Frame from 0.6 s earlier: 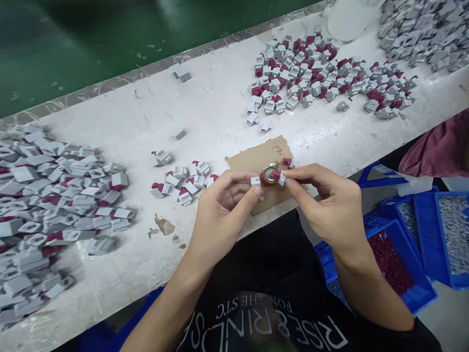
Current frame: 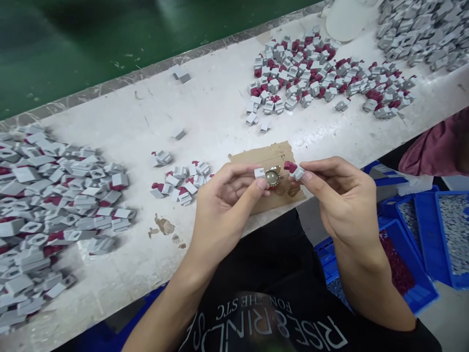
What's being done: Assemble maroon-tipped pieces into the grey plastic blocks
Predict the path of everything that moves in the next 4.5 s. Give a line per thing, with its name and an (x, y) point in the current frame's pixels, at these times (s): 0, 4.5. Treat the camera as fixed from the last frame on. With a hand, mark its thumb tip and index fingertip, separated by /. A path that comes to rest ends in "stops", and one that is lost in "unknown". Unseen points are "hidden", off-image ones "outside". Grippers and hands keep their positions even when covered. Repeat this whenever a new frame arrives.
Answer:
left hand: (272, 177)/(265, 171) (163, 212)/(148, 195)
right hand: (297, 174)/(300, 167) (368, 124)/(380, 111)

